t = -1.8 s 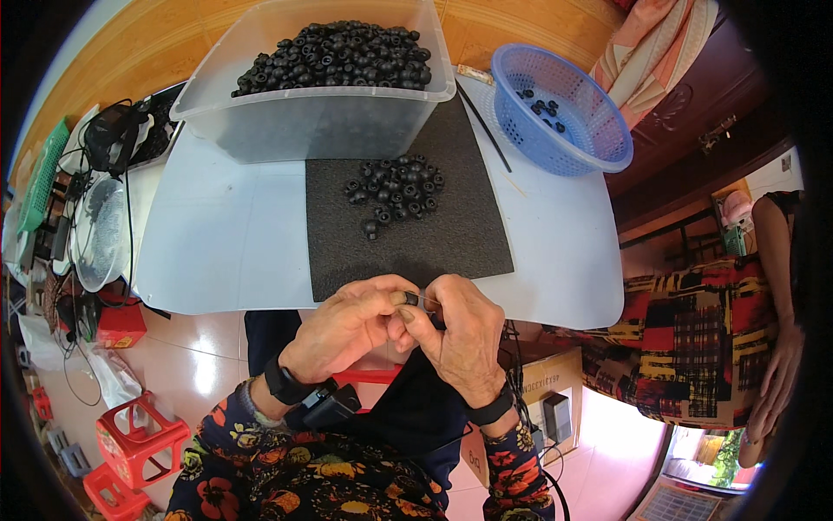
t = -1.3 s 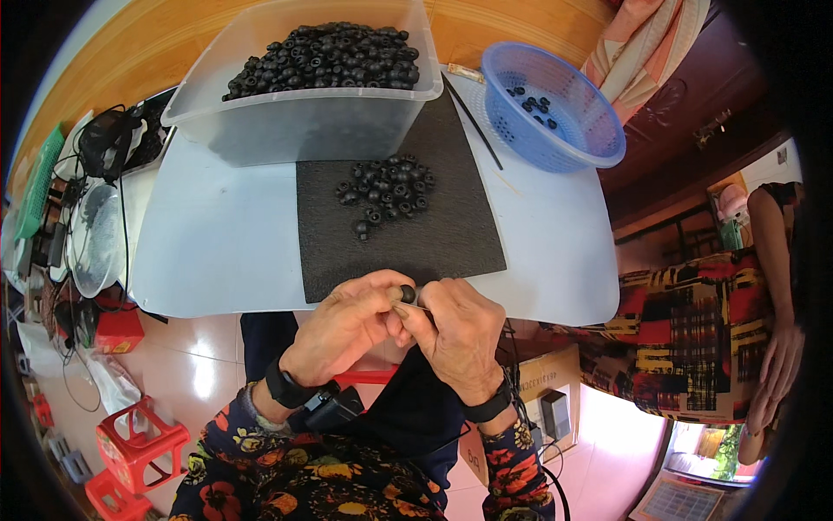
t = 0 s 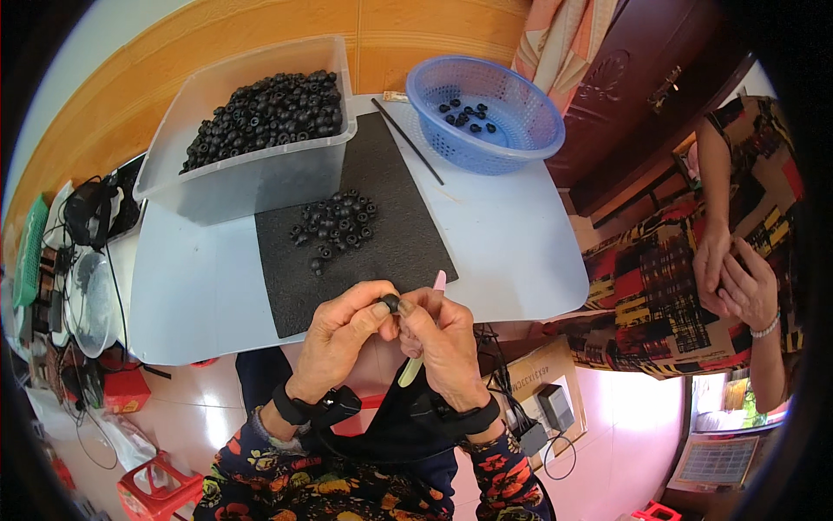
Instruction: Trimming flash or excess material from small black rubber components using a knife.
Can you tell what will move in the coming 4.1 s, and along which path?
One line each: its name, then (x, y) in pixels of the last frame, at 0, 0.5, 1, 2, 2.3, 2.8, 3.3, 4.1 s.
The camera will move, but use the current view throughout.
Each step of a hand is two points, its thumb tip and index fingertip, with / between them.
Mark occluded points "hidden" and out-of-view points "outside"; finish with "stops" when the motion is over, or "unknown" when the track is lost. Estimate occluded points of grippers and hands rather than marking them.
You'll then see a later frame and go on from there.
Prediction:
small knife with pale green handle: (426, 331) (436, 330) (457, 310) (454, 330) (447, 337) (429, 329) (401, 317) (412, 371)
small black rubber component: (389, 303) (418, 295) (461, 288) (453, 283) (444, 272) hidden hidden hidden
left hand: (380, 310)/(397, 300) (413, 299)/(426, 297) (449, 282)/(469, 281) (441, 285)/(457, 277) (433, 281)/(449, 266) (430, 266)/(442, 243) (387, 257)/(415, 269) (401, 303)/(420, 297)
right hand: (404, 302)/(397, 311) (436, 299)/(427, 306) (462, 295)/(472, 297) (475, 324)/(468, 310) (503, 319)/(483, 297) (504, 309)/(483, 297) (489, 279)/(458, 273) (467, 343)/(433, 335)

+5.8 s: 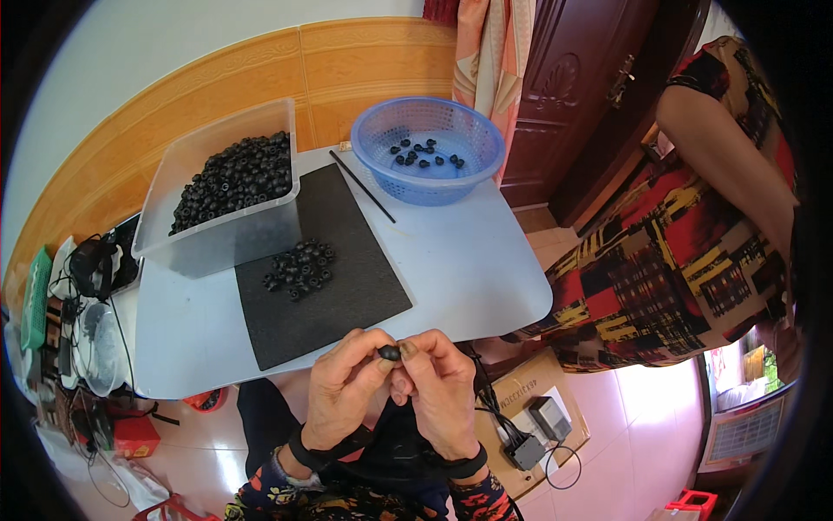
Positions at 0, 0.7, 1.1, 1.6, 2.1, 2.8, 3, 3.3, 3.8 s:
small black rubber component: (389, 353) (388, 351) (374, 349) (375, 344) (372, 342) (388, 384) (392, 407) (397, 425) (408, 425)
left hand: (388, 362)/(391, 351) (386, 358)/(392, 349) (368, 354)/(384, 345) (368, 346)/(384, 335) (370, 348)/(380, 340) (380, 395)/(389, 368) (386, 420)/(391, 390) (388, 441)/(407, 410) (395, 440)/(410, 408)
right hand: (403, 346)/(399, 352) (400, 353)/(396, 353) (415, 391)/(412, 382) (391, 408)/(383, 399) (342, 397)/(335, 380) (355, 467)/(354, 465) (360, 488)/(359, 489) (357, 502)/(364, 498) (372, 508)/(375, 498)

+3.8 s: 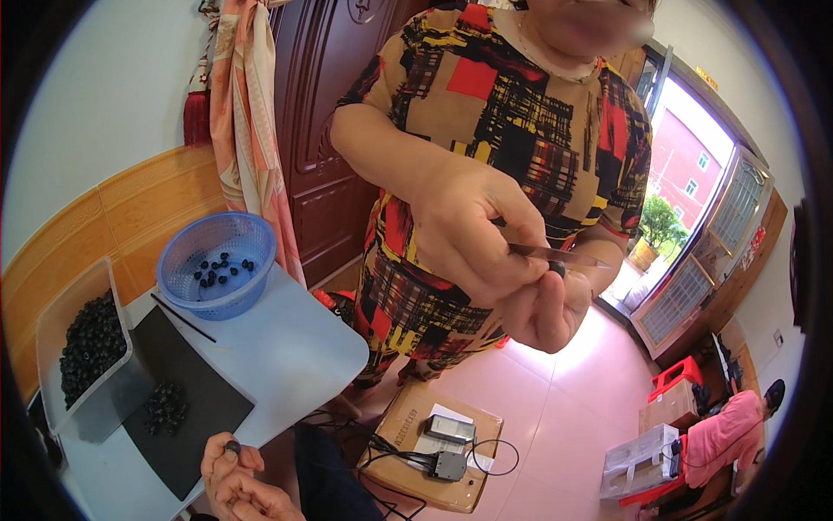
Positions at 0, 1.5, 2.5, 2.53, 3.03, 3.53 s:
small black rubber component: (232, 447) outside outside outside outside outside
left hand: (225, 457)/(231, 437) outside outside outside outside outside
right hand: (233, 507)/(225, 494) outside outside outside outside outside

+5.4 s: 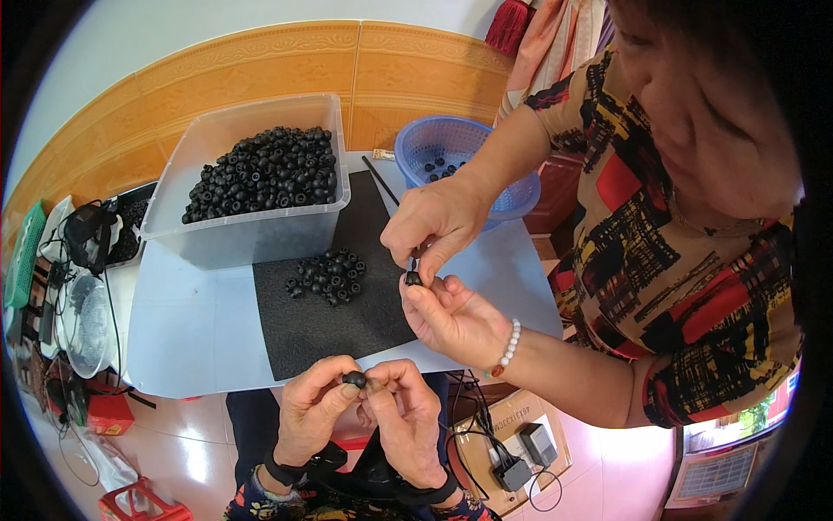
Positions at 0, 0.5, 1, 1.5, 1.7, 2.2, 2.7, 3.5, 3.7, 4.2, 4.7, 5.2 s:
small knife with pale green handle: (414, 258) (414, 258) (414, 258) (414, 258) (414, 258) (414, 258) (414, 258) (414, 258) (414, 258) (414, 258) (414, 258) (293, 291)
small black rubber component: (354, 379) (354, 378) (353, 378) (348, 375) (348, 375) (346, 376) (345, 375) (331, 374) (314, 369) (304, 361) (305, 343) (281, 333)
right hand: (370, 383)/(369, 381) (369, 381)/(368, 379) (367, 381)/(366, 379) (364, 377)/(363, 377) (364, 377)/(363, 377) (362, 378)/(360, 378) (360, 378)/(359, 374) (346, 377)/(345, 372) (336, 369)/(333, 369) (330, 341)/(330, 338) (356, 305)/(356, 297) (321, 304)/(318, 295)

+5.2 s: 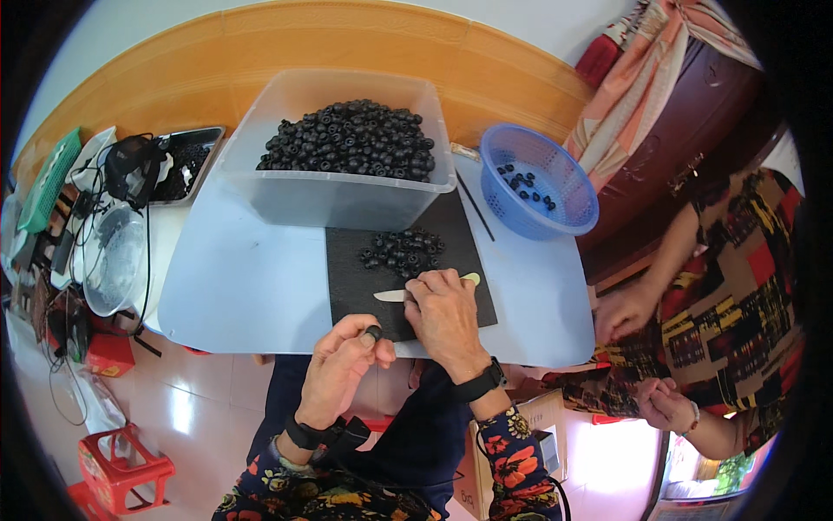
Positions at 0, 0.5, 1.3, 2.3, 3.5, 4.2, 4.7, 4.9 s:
small knife with pale green handle: (427, 289) (422, 284) (393, 296) (402, 321) (424, 315) (618, 401) (660, 422) (656, 424)
small black rubber component: (372, 333) (374, 333) (383, 326) (392, 330) (395, 328) (451, 341) (487, 343) (490, 344)
left hand: (362, 334)/(377, 327) (367, 335)/(382, 324) (381, 331)/(390, 319) (391, 339)/(396, 322) (392, 335)/(404, 318) (447, 349)/(456, 329) (485, 351)/(494, 340) (489, 354)/(497, 340)
right hand: (415, 303)/(413, 292) (419, 304)/(421, 284) (413, 311)/(409, 308) (393, 340)/(418, 337) (417, 321)/(417, 334) (471, 333)/(461, 332) (512, 339)/(492, 342) (498, 350)/(498, 350)

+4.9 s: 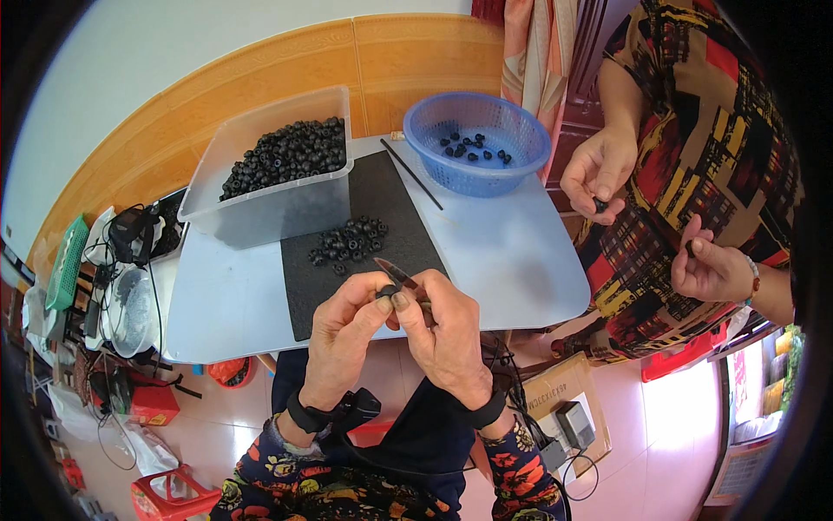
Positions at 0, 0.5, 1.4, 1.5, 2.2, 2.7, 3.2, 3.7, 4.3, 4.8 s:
small knife with pale green handle: (420, 298) (419, 299) (477, 282) (480, 283) (398, 270) (363, 283) (342, 294) (374, 307) (390, 301) (385, 304)
small black rubber component: (340, 270) (340, 270) (340, 270) (340, 270) (340, 270) (342, 280) (346, 293) (350, 308) stops
left hand: (385, 303)/(396, 289) (389, 303)/(394, 286) (458, 140)/(465, 147) (457, 138)/(463, 144) unknown
right hand: (395, 298)/(408, 302) (393, 304)/(413, 304) (488, 266)/(469, 285) (488, 266)/(469, 285) (393, 277)/(393, 261) (347, 287)/(349, 268) (336, 295)/(337, 283) (353, 312)/(356, 307) (359, 303)/(359, 307) (355, 304)/(354, 306)

